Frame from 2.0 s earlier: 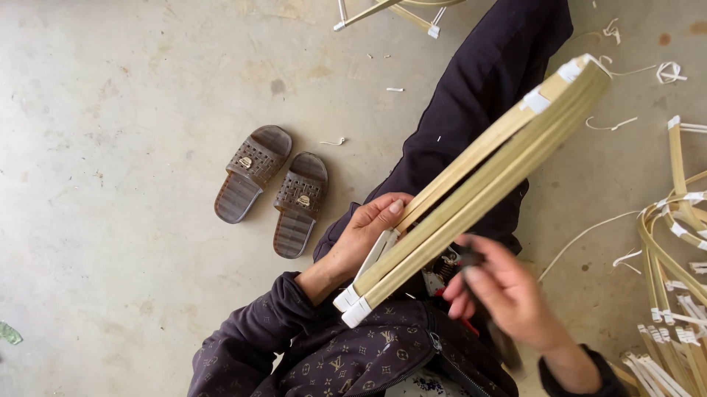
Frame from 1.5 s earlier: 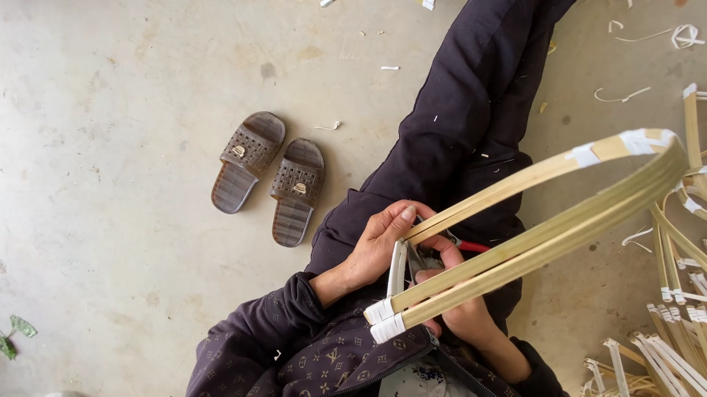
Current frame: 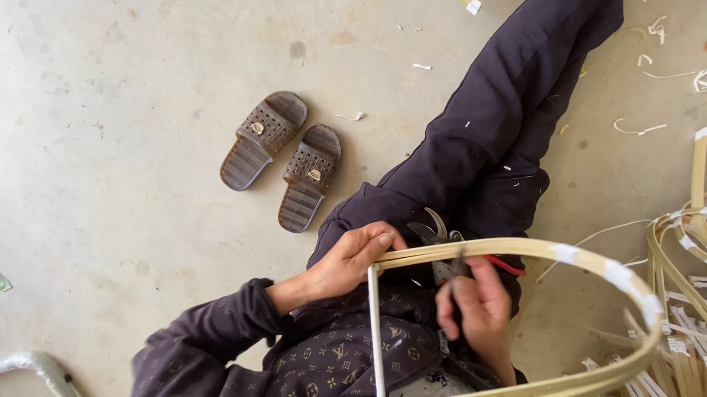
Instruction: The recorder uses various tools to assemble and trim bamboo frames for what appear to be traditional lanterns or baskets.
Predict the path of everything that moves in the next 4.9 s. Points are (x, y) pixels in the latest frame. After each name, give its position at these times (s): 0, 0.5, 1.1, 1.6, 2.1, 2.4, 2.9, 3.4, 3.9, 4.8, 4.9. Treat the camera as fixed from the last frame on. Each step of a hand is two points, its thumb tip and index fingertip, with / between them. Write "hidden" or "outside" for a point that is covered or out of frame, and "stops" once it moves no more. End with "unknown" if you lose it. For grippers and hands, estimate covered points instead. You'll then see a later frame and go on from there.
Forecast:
D-shaped bamboo frame with white bindings: (519, 318) (548, 313) (550, 307) (525, 315) (528, 315) (544, 314) (456, 324) (546, 311) (461, 328) (474, 324) (452, 331)
knife with wooden handle: (460, 287) (419, 309) (419, 295) (452, 284) (451, 288) (418, 294) (454, 288) (419, 296) (449, 285) stops
curled bamboo shavings: hidden hidden hidden hidden hidden hidden (464, 277) (534, 261) (463, 280) (483, 279) (467, 280)
left hand: (392, 236)/(404, 253) (407, 245)/(421, 262) (412, 248)/(427, 263) (392, 266)/(405, 274) (407, 249)/(431, 255) (420, 250)/(443, 260) (356, 263)/(376, 274) (415, 249)/(437, 258) (360, 266)/(379, 277) (372, 263)/(391, 272) (359, 268)/(377, 277)
right hand: (463, 277)/(457, 249) (425, 299)/(427, 255) (424, 292)/(424, 251) (453, 279)/(439, 271) (451, 279)/(441, 259) (418, 291)/(422, 247) (449, 285)/(441, 278) (420, 287)/(413, 253) (441, 280)/(432, 275) (439, 283)/(431, 280) (459, 270)/(451, 284)

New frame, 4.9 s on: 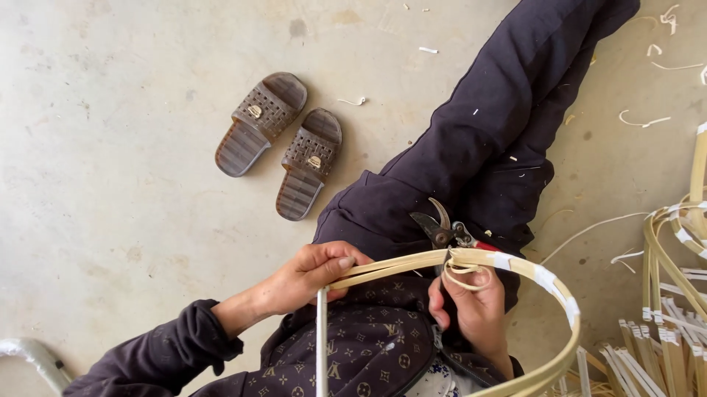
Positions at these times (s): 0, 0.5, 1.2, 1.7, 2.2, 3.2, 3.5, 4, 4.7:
D-shaped bamboo frame with white bindings: (447, 325) (426, 325) (398, 333) (415, 330) (406, 309) (392, 171) (397, 171) (374, 170) (411, 201)
knife with wooden handle: (449, 276) (421, 275) (422, 287) (434, 279) (426, 280) (582, 225) (503, 275) (491, 259) (484, 273)
curled bamboo shavings: (466, 275) (435, 265) (440, 281) (459, 276) (439, 246) (657, 134) (522, 167) stops
left hand: (356, 259)/(374, 269) (403, 276)/(408, 290) (373, 292)/(371, 302) (388, 285)/(390, 295) (383, 275)/(391, 285) (447, 203)/(490, 186) (445, 180)/(490, 158) (449, 180)/(477, 138) (451, 189)/(497, 168)
right hand: (457, 264)/(447, 277) (424, 275)/(417, 277) (427, 280)/(415, 287) (429, 278)/(420, 283) (415, 292)/(442, 255) (588, 162)/(654, 123) (500, 236)/(521, 169) (492, 221)/(494, 172) (474, 223)/(490, 172)

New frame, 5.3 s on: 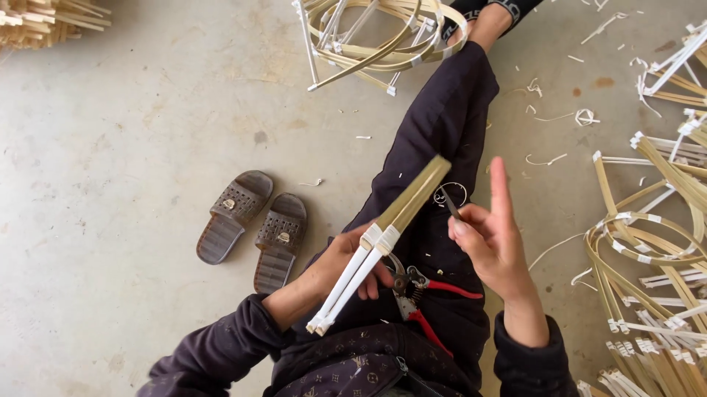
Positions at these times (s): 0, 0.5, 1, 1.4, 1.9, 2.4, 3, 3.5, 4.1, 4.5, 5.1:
D-shaped bamboo frame with white bindings: (381, 237) (453, 167) (428, 179) (375, 198) (340, 181) outside (271, 60) stops
D-shaped bamboo frame with white bindings: hidden hidden hidden hidden (646, 273) (646, 273) (616, 291) (674, 315) (574, 299) (453, 256) (363, 234)
D-shaped bamboo frame with white bindings: hidden hidden hidden hidden hidden hidden hidden (546, 151) (496, 143) stops
D-shaped bamboo frame with white bindings: hidden hidden hidden hidden hidden hidden hidden (579, 189) (572, 165) stops
thin D-shaped bamboo frame: hidden hidden hidden hidden hidden hidden hidden (584, 271) (545, 249) (523, 237) (523, 237)
D-shaped bamboo frame with white bindings: hidden hidden hidden hidden hidden hidden hidden (643, 248) (606, 292) stops
knife with wooden handle: (462, 223) (470, 247) (454, 258) (439, 275) (388, 281) (434, 304) (434, 304) (434, 304) (434, 304) (434, 304) (399, 286)
left hand: (376, 248)/(384, 221) (348, 235)/(411, 243) (323, 228)/(395, 231) (336, 176)/(368, 193) (315, 125)/(321, 125) (283, 100)/(278, 78) (386, 181)/(395, 166) (471, 204)/(467, 190) (446, 212)/(449, 206) (435, 193)/(450, 180) (392, 184)/(405, 164)
right hand: (466, 224)/(495, 162) (466, 204)/(443, 182) (450, 217)/(420, 197) (423, 234)/(400, 217) (366, 280)/(364, 240) (528, 225)/(582, 214) (515, 273)/(526, 253) (548, 318)/(550, 298) (444, 378)/(442, 378) (371, 350)/(352, 323) (404, 312)/(403, 268)

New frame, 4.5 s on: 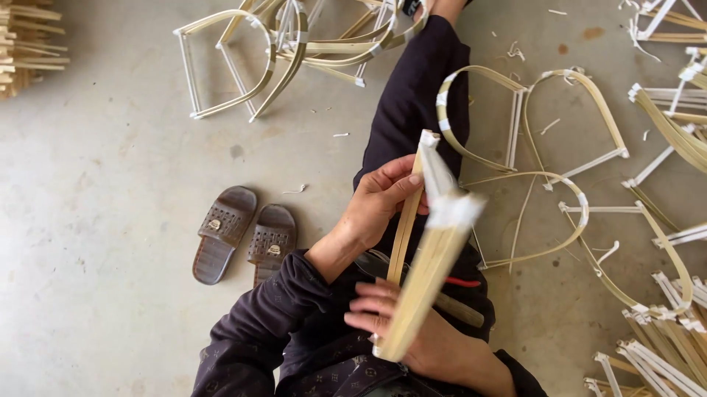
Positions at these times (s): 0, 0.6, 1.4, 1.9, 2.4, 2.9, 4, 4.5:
D-shaped bamboo frame with white bindings: (425, 243) (331, 236) (319, 322) (318, 335) (333, 335) (332, 348) (315, 283) (330, 331)
knife with wooden handle: (431, 292) (399, 277) (412, 194) stops
red-handled pruning shears: (447, 283) (447, 283) (447, 283) (462, 251) (453, 251) (421, 279) (422, 234) (430, 250)
left hand: (413, 177)/(428, 161) (368, 176)/(379, 153) (354, 236)/(367, 221) (366, 249)/(382, 237) (375, 257)/(391, 248) (384, 273)/(402, 259) (397, 240)/(400, 218) (386, 245)/(402, 236)
right hand: (374, 347)/(350, 324) (408, 302)/(399, 258) (412, 257)/(412, 208) (453, 272)/(458, 220) (438, 268)/(440, 223) (419, 288)/(408, 239) (398, 255)/(398, 225) (454, 247)/(456, 224)

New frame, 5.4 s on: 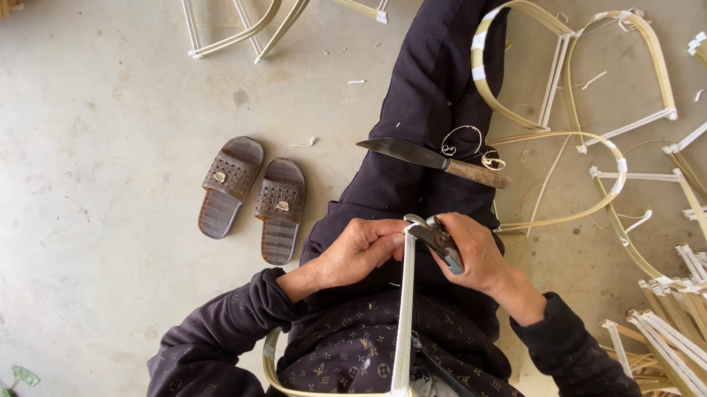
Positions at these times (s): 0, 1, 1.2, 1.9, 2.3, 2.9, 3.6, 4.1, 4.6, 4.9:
D-shaped bamboo frame with white bindings: (348, 325) (436, 199) (443, 222) (421, 161) (360, 172) (433, 224) outside outside stops
D-shaped bamboo frame with white bindings: (519, 66) (519, 66) (519, 66) (519, 66) (519, 66) (519, 66) (509, 85) (401, 175) (465, 227) (420, 253)
knife with wooden handle: (435, 161) (435, 161) (435, 161) (435, 161) (450, 184) (497, 262) (466, 322) stops
red-handled pruning shears: (442, 245) (402, 255) stops
left hand: (401, 239)/(422, 229) (330, 183)/(338, 133) (381, 248)/(388, 168) (337, 171)/(342, 135) (329, 188)/(346, 162) (353, 220)/(379, 202) (297, 117)/(291, 75) (327, 145)/(365, 128) (398, 296)/(433, 286) (363, 244)/(409, 216)
right hand: (430, 244)/(434, 221) (515, 204)/(497, 177) (508, 203)/(492, 177) (510, 210)/(487, 181) (402, 181)/(413, 161) (532, 220)/(496, 181) (458, 125)/(477, 100) (441, 225)/(441, 211) (487, 172)/(478, 150) (471, 195)/(466, 171)

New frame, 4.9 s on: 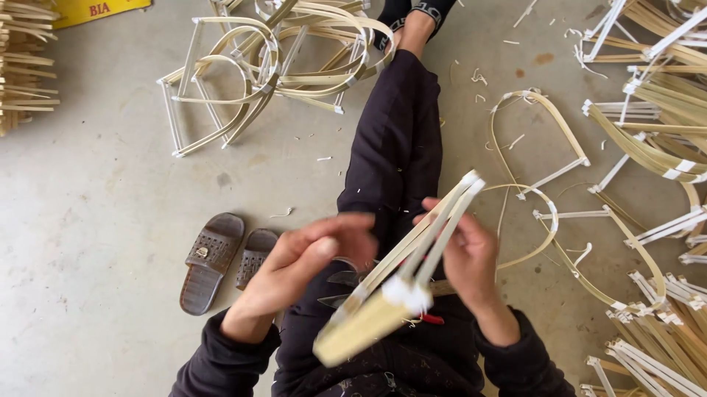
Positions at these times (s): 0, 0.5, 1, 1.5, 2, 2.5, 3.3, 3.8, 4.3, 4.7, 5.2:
D-shaped bamboo frame with white bindings: (398, 276) (282, 312) (310, 337) (325, 341) (341, 346) (328, 352) (330, 369) (341, 279) (344, 339) (347, 350) (347, 351)
knife with wooden handle: (414, 291) (387, 291) (405, 234) (378, 209) stops
red-handled pruning shears: (381, 292) (381, 292) (381, 292) (388, 283) (392, 267) (418, 266) (402, 277) (424, 226) (423, 250) (425, 275) (476, 277)
left hand: (343, 256)/(379, 235) (325, 243)/(339, 222) (328, 259)/(344, 240) (342, 263)/(360, 251) (362, 272)/(376, 268) (367, 269)/(381, 259) (361, 279)/(381, 268) (281, 307)/(287, 245) (369, 246)/(385, 232) (367, 264)/(386, 250) (374, 268)/(392, 256)
right hand: (434, 224)/(428, 206) (411, 331)/(402, 277) (403, 243)/(400, 233) (399, 306)/(392, 250) (414, 265)/(416, 238) (421, 280)/(419, 237) (403, 280)/(407, 269) (387, 252)/(388, 229) (404, 269)/(400, 249) (426, 282)/(424, 261) (448, 275)/(441, 259)

